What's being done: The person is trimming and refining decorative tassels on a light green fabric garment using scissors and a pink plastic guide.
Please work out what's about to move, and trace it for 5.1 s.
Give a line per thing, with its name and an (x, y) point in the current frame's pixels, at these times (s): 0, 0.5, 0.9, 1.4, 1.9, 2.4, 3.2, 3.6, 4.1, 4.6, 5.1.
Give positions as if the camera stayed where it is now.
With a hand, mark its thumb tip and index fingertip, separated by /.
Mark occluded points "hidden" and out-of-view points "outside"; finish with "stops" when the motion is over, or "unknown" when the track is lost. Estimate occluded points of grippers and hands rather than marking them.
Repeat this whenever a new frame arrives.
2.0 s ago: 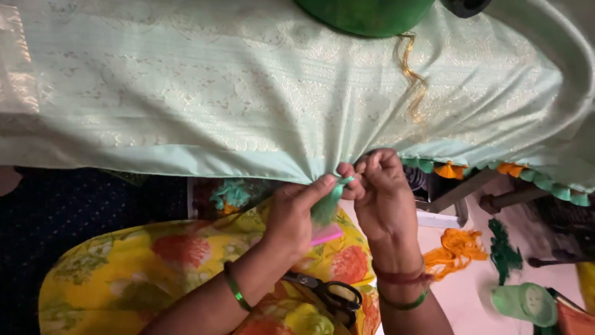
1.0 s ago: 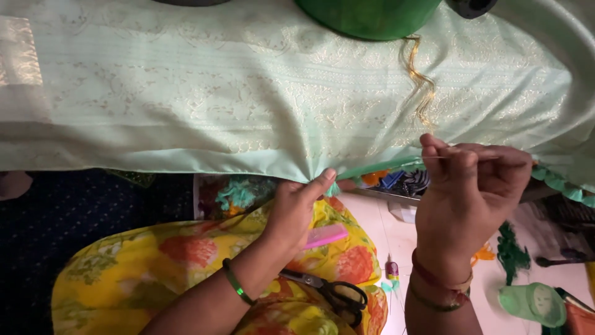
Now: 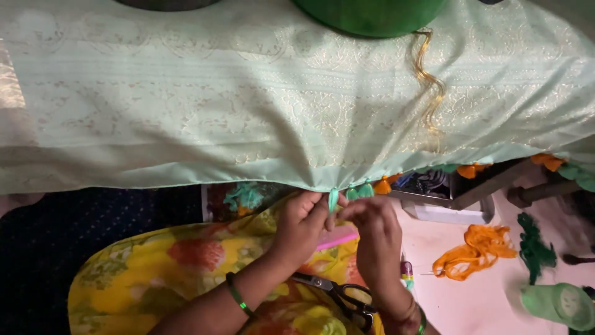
pink plastic comb: (335, 238) (335, 238) (335, 238) (309, 276) (394, 245) (381, 223) (383, 225) (380, 227) (373, 227) (305, 301) (307, 275)
mint green thread bundle: (333, 201) (327, 190) (335, 209) (339, 205) (334, 202) (331, 196) (335, 201) (334, 199) (330, 197) (339, 191) (341, 200)
light green sari with tassels: (302, 104) (297, 103) (295, 119) (312, 95) (304, 91) (299, 92) (300, 92) (301, 94) (298, 94) (306, 100) (302, 105)
left hand: (330, 198)/(343, 204) (320, 194)/(322, 180) (348, 185)/(341, 193) (344, 179)/(344, 192) (340, 180)/(344, 189) (339, 181)/(343, 188) (339, 177)/(341, 187) (337, 179)/(341, 186) (336, 177)/(340, 188) (337, 199)/(346, 203) (337, 203)/(335, 191)
right hand: (371, 209)/(357, 205) (341, 184)/(333, 183) (355, 204)/(357, 212) (330, 278)/(317, 262) (401, 241)/(396, 222) (396, 218)/(375, 202) (397, 217)/(372, 212) (395, 222)/(372, 211) (387, 224)/(370, 213) (331, 273)/(328, 261) (346, 194)/(339, 192)

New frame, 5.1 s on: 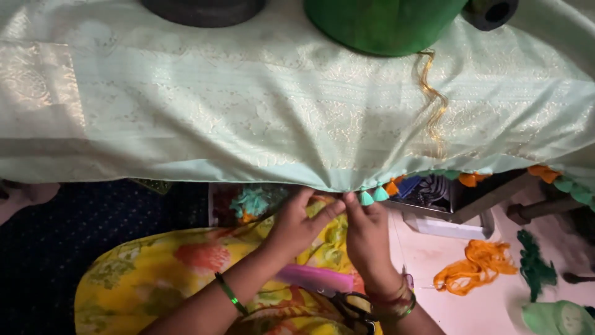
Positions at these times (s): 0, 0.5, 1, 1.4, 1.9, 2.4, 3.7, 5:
mint green thread bundle: (344, 203) (345, 211) (342, 209) (344, 206) (346, 202) (341, 204) (324, 211) (349, 191)
light green sari with tassels: (309, 112) (307, 111) (306, 110) (306, 109) (307, 104) (302, 107) (296, 98) (307, 97)
left hand: (341, 205)/(338, 194) (342, 198)/(351, 198) (345, 197)/(351, 195) (349, 195)/(350, 195) (343, 190)/(349, 194) (341, 190)/(347, 195) (344, 195)/(347, 190) (343, 189)/(347, 186)
right hand: (348, 197)/(341, 195) (373, 210)/(375, 211) (430, 169)/(427, 163) (396, 212)/(395, 203) (401, 261)/(392, 257) (417, 236)/(412, 229) (361, 182)/(342, 169) (381, 211)/(363, 198)

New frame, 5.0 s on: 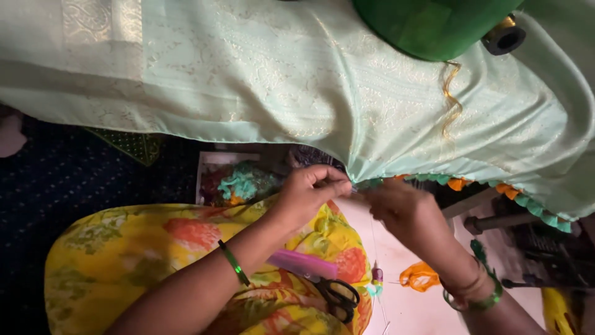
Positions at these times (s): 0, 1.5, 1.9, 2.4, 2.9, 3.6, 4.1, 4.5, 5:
mint green thread bundle: (351, 188) (323, 185) (327, 180) (325, 191) hidden hidden (349, 202) (347, 204) (344, 205)
left hand: (346, 186)/(349, 183) (343, 183)/(343, 179) (343, 180)/(343, 175) (341, 188)/(337, 185) (345, 188)/(337, 185) (350, 195)/(351, 190) (346, 191)/(345, 189) (345, 194)/(343, 187) (346, 207)/(345, 205)
right hand: (381, 210)/(366, 196) (364, 173)/(348, 166) (370, 167)/(365, 161) (357, 185)/(351, 186) (354, 184)/(353, 188) (360, 202)/(361, 193) (363, 191)/(363, 180) (361, 195)/(362, 185) (370, 176)/(377, 172)

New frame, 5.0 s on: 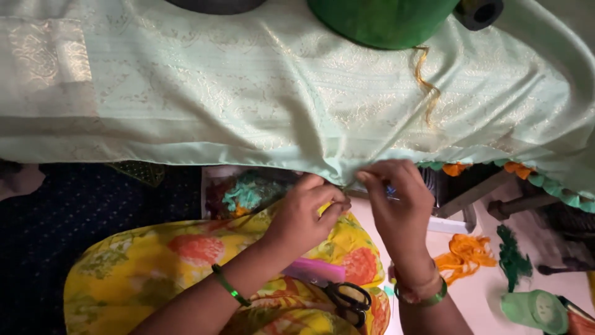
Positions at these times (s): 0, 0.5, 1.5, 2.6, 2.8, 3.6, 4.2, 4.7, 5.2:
black-handled scissors: (337, 294) (337, 294) (337, 294) (337, 294) (337, 294) (337, 294) (338, 295) (360, 306) (388, 247)
mint green thread bundle: (339, 206) (334, 209) (332, 193) hidden hidden (325, 212) (341, 186) (338, 180) (338, 179)
light green sari with tassels: (302, 99) (307, 98) (304, 97) (306, 98) (308, 98) (303, 99) (317, 93) (310, 90) (310, 86)
left hand: (342, 207)/(340, 205) (329, 195)/(349, 176) (329, 181)/(328, 184) (342, 195)/(338, 190) (344, 199)/(341, 196) (318, 182)/(315, 184) (336, 201)/(332, 198) (331, 184)/(326, 186) (323, 185)/(322, 185)
right hand: (364, 174)/(369, 170) (356, 195)/(356, 192) (363, 195)/(355, 183) (353, 190)/(351, 181) (359, 211)/(354, 194) (356, 198)/(360, 200) (343, 305)/(335, 289) outside/(373, 322) (414, 302)/(404, 286)

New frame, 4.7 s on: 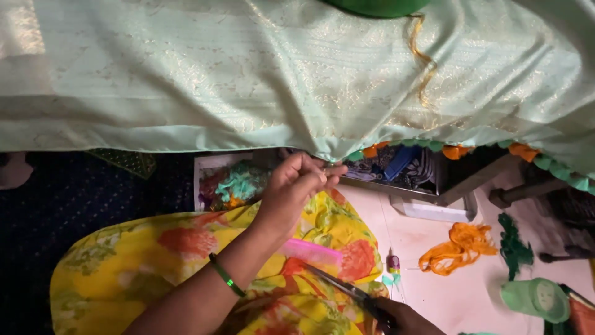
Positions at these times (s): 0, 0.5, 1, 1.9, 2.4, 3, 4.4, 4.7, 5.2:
black-handled scissors: (359, 296) (383, 236) (394, 234) (428, 213) (400, 187) (395, 212) (325, 283) stops
mint green thread bundle: (329, 169) (329, 168) (333, 163) (327, 180) (327, 181) (310, 196) hidden hidden (351, 210)
light green sari with tassels: (297, 78) (298, 74) (299, 74) (303, 73) (301, 78) (305, 82) (310, 98) (318, 107) (304, 93)
left hand: (323, 173)/(317, 176) (315, 174)/(313, 175) (322, 160)/(319, 160) (332, 166)/(339, 168) (326, 174)/(335, 179) (312, 182)/(316, 182) (326, 169)/(333, 171) (355, 167)/(356, 160) (329, 168)/(335, 174)
right hand: (380, 327)/(372, 312) (409, 290)/(401, 275) (418, 274)/(422, 273) (438, 261)/(453, 236) (411, 235)/(420, 198) (410, 249)/(423, 231) (357, 183)/(358, 170) (347, 218)/(346, 212) (355, 199)/(356, 197)

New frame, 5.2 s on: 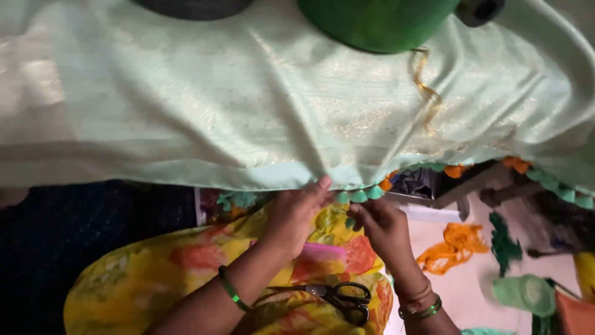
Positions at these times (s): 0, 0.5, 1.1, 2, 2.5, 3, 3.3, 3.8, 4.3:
mint green thread bundle: (351, 221) (335, 218) hidden hidden hidden (327, 208) (328, 211) (342, 196) (318, 201)
light green sari with tassels: (299, 110) (286, 113) (293, 117) (291, 117) (294, 114) (293, 115) (293, 114) (292, 118) (289, 109)
thin metal needle: hidden hidden hidden hidden hidden hidden (357, 180) (369, 191) (348, 211)
left hand: (328, 184)/(334, 189) (320, 206)/(325, 200) (322, 209)/(325, 205) (321, 196)/(334, 208) (332, 200)/(337, 214) (326, 191)/(340, 191) (326, 190)/(343, 194) (324, 204)/(327, 191) (317, 201)/(329, 204)
right hand: (354, 211)/(355, 209) (343, 207)/(336, 200) (341, 209)/(337, 206) (338, 217)/(334, 212) (369, 200)/(381, 198) (341, 200)/(346, 203) (370, 170)/(373, 170) (382, 186)/(395, 179) (349, 229)/(341, 212)

